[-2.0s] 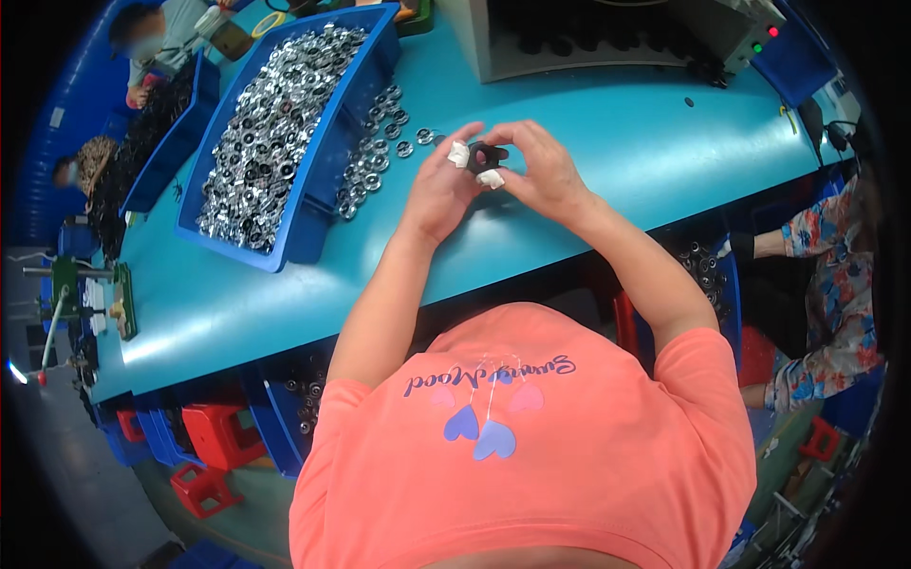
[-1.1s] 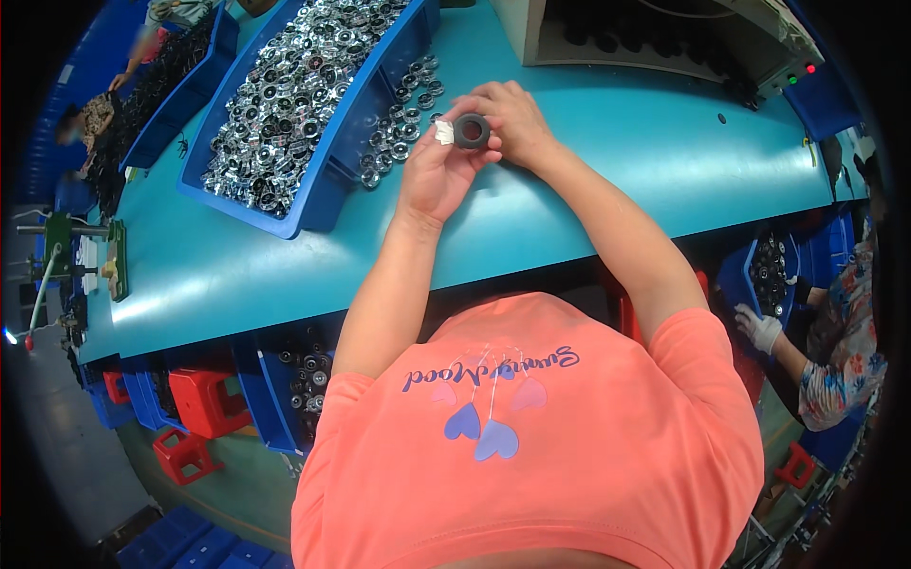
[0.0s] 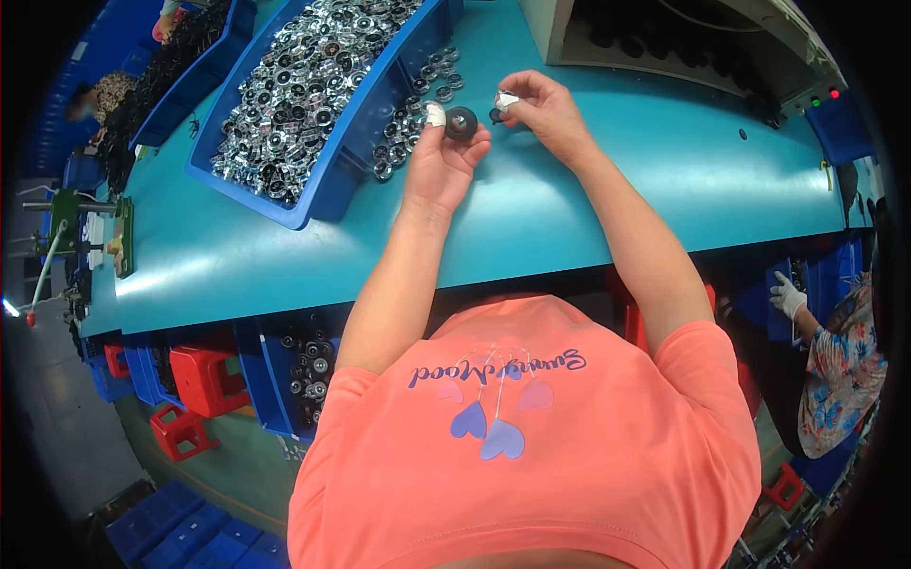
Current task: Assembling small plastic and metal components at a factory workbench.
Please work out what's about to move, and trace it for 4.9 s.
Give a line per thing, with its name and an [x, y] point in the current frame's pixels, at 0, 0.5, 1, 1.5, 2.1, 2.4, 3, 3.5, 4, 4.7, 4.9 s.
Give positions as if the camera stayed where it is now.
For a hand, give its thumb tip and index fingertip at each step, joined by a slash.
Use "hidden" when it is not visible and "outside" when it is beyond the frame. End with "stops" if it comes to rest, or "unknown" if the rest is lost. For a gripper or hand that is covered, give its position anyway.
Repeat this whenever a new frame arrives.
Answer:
black rubber toy tire: [460, 124] [465, 126] [458, 116] [465, 117] [466, 119] [470, 116] [477, 112] [475, 113] [460, 115] stops
chrome wheel hub: [505, 97] [490, 127] [485, 108] [477, 117] [468, 119] [478, 118] [481, 115] [478, 113] [472, 113] hidden hidden
left hand: [433, 115]/[460, 118] [451, 111]/[466, 114] [437, 117]/[468, 104] [458, 115]/[472, 103] [463, 116]/[471, 104] [477, 120]/[478, 102] [476, 117]/[474, 90] [479, 118]/[474, 91] [459, 112]/[459, 93] [470, 115]/[471, 99] [465, 116]/[467, 102]
right hand: [501, 105]/[500, 90] [487, 137]/[476, 126] [500, 124]/[475, 94] [488, 127]/[478, 105] [491, 117]/[482, 99] [486, 124]/[478, 115] [494, 112]/[481, 102] [493, 122]/[478, 104] [485, 128]/[478, 101] [486, 129]/[474, 106] [485, 130]/[471, 106]

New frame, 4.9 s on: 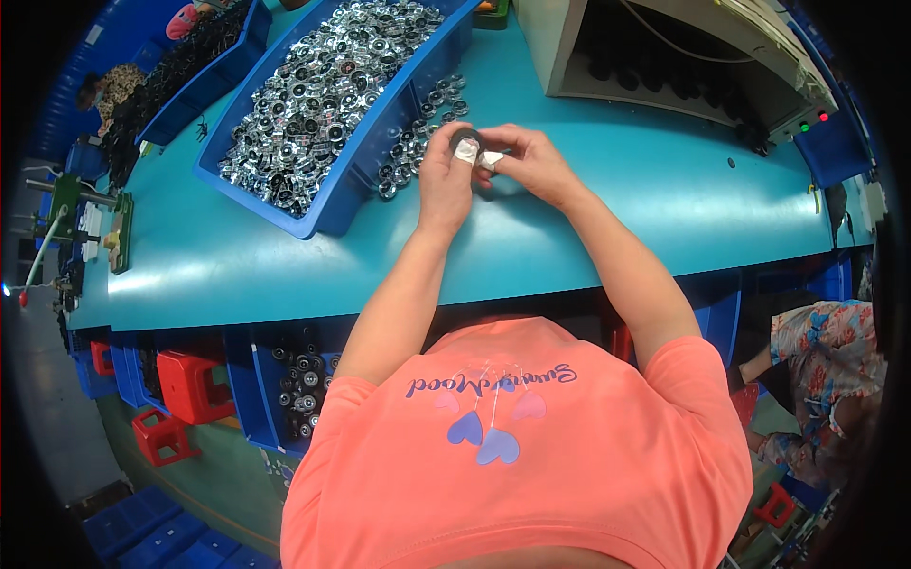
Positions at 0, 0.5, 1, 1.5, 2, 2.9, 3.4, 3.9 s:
black rubber toy tire: [465, 144] [461, 140] [463, 145] [482, 152] [484, 148] [481, 147] [484, 149] [365, 288]
chrome wheel hub: hidden hidden hidden hidden [484, 147] [484, 147] [485, 149] [366, 287]
left hand: [469, 142]/[472, 128] [464, 138]/[466, 122] [468, 144]/[465, 123] [491, 168]/[485, 122] [494, 165]/[486, 129] [498, 167]/[491, 134] [501, 168]/[497, 137] [388, 304]/[374, 265]
right hand: [487, 156]/[475, 132] [479, 160]/[470, 134] [481, 156]/[471, 139] [491, 152]/[481, 134] [491, 148]/[481, 138] [496, 147]/[484, 139] [498, 144]/[482, 140] [540, 143]/[539, 138]

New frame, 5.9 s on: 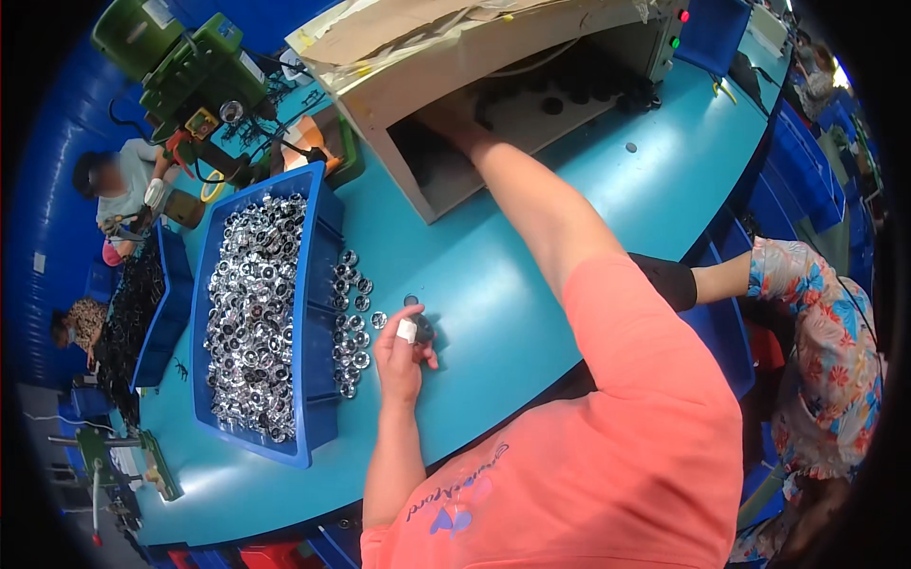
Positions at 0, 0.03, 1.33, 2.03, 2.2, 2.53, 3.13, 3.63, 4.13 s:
black rubber toy tire: [421, 330] [421, 329] [426, 323] [427, 319] [423, 323] [429, 318] [429, 315] [426, 314] [394, 311]
black rubber toy tire: hidden hidden hidden [475, 227] [475, 227] [475, 227] [473, 202] hidden hidden
left hand: [403, 324]/[418, 309] [403, 322]/[419, 307] [410, 318]/[425, 301] [411, 315]/[425, 300] [407, 318]/[422, 302] [412, 315]/[426, 300] [411, 311]/[426, 296] [413, 309]/[428, 295] [372, 310]/[391, 297]
right hand: [401, 106]/[410, 73] [396, 104]/[402, 74] [498, 249]/[492, 229] [489, 106]/[502, 86] [456, 119]/[462, 101] [499, 169]/[514, 148] [466, 194]/[473, 178] [458, 159]/[471, 155] [459, 217]/[458, 201]

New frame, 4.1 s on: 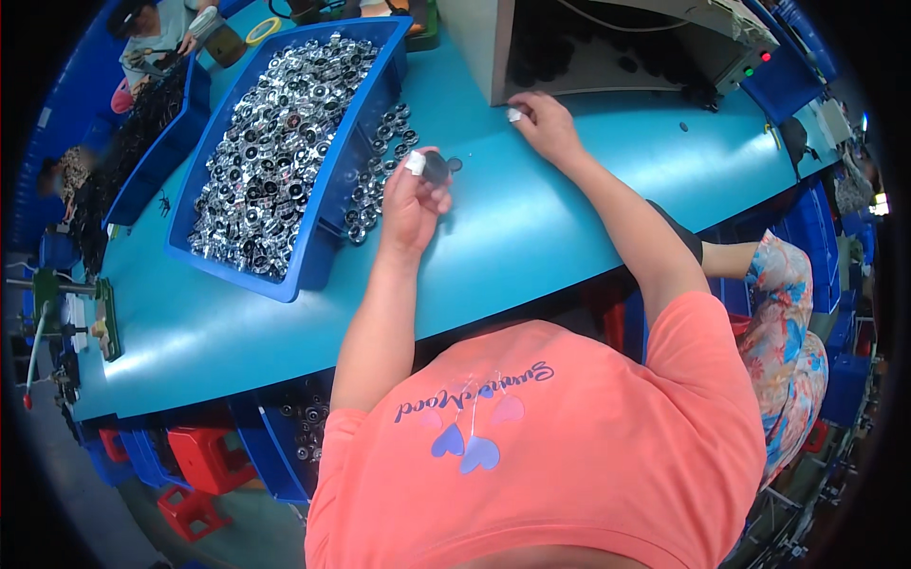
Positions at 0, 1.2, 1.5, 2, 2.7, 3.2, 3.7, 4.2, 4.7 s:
black rubber toy tire: [434, 168] [426, 167] [432, 168] [409, 160] [423, 159] [430, 161] [423, 165] stops
chrome wheel hub: hidden hidden hidden [436, 138] [444, 152] [438, 160] [423, 166] stops
left hand: [413, 159]/[435, 154] [401, 158]/[438, 148] [404, 155]/[444, 148] [376, 154]/[418, 142] [404, 156]/[419, 140] [419, 158]/[429, 147] [428, 161]/[431, 150] [426, 168]/[428, 158] [427, 162]/[425, 141]
right hand: [515, 115]/[518, 102] [423, 163]/[406, 137] [419, 175]/[406, 153] [443, 156]/[444, 133] [449, 169]/[438, 145] [450, 170]/[439, 140] [448, 171]/[435, 137] [436, 180]/[429, 163] [441, 174]/[434, 159]

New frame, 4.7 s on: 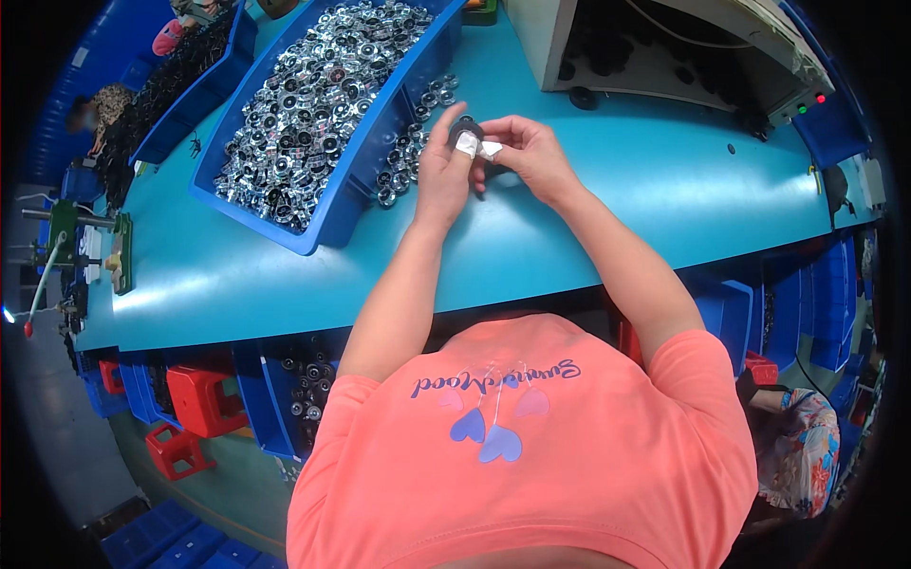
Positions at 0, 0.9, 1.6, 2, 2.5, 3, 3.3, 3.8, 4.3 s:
black rubber toy tire: [465, 135] [482, 142] [482, 145] [483, 142] [484, 143] [485, 143] [468, 148] [485, 164] [316, 404]
chrome wheel hub: [467, 137] [485, 141] [487, 143] [487, 141] [489, 145] [487, 143] [471, 145] [485, 164] [316, 404]
black rubber toy tire: [584, 98] [584, 98] [584, 98] [584, 98] [584, 98] [584, 98] [584, 99] [584, 102] [513, 119]
left hand: [472, 135]/[473, 113] [499, 162]/[486, 125] [498, 161]/[486, 128] [501, 162]/[490, 126] [495, 167]/[489, 128] [502, 164]/[487, 125] [502, 164]/[480, 133] [501, 182]/[484, 154] [329, 408]/[308, 389]
right hand: [484, 150]/[479, 133] [493, 140]/[477, 138] [498, 140]/[488, 134] [492, 140]/[478, 141] [493, 145]/[486, 145] [506, 131]/[499, 134] [570, 102]/[580, 82] [572, 108]/[580, 92] [510, 136]/[513, 91]

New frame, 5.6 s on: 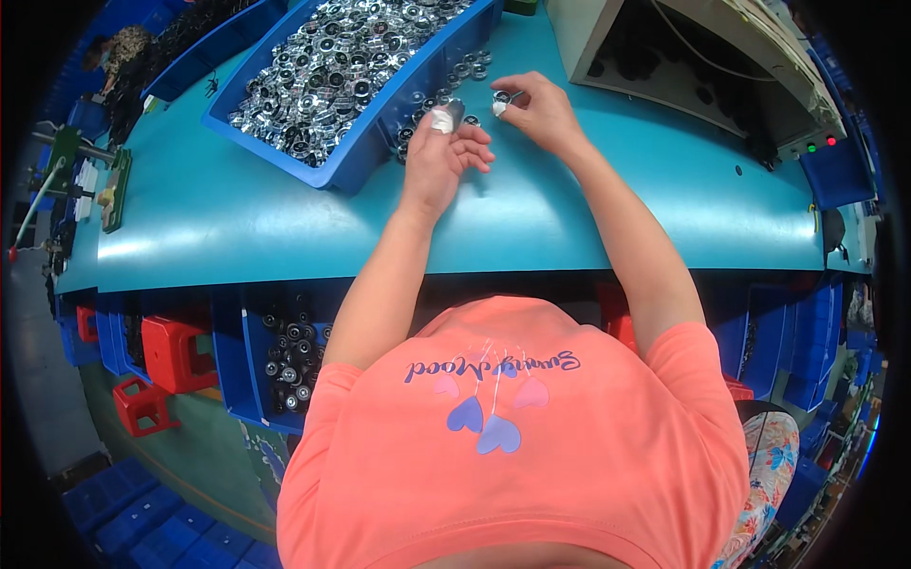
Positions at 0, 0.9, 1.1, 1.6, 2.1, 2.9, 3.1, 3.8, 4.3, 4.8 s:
black rubber toy tire: [451, 115] [472, 122] [470, 125] [465, 125] [464, 128] [469, 123] [468, 126] stops
chrome wheel hub: [501, 98] [483, 125] [484, 126] [473, 128] [462, 131] [464, 127] [464, 129] [466, 131] hidden hidden
left hand: [444, 114]/[470, 112] [458, 121]/[482, 120] [459, 125]/[482, 122] [474, 128]/[477, 115] [467, 128]/[471, 117] [470, 125]/[473, 110] [467, 126]/[473, 114] [473, 127]/[472, 110] [461, 125]/[466, 109] [473, 134]/[472, 112]
right hand: [499, 111]/[497, 89] [491, 135]/[488, 116] [491, 136]/[486, 117] [487, 141]/[478, 114] [479, 149]/[471, 129] [486, 138]/[475, 118] stops

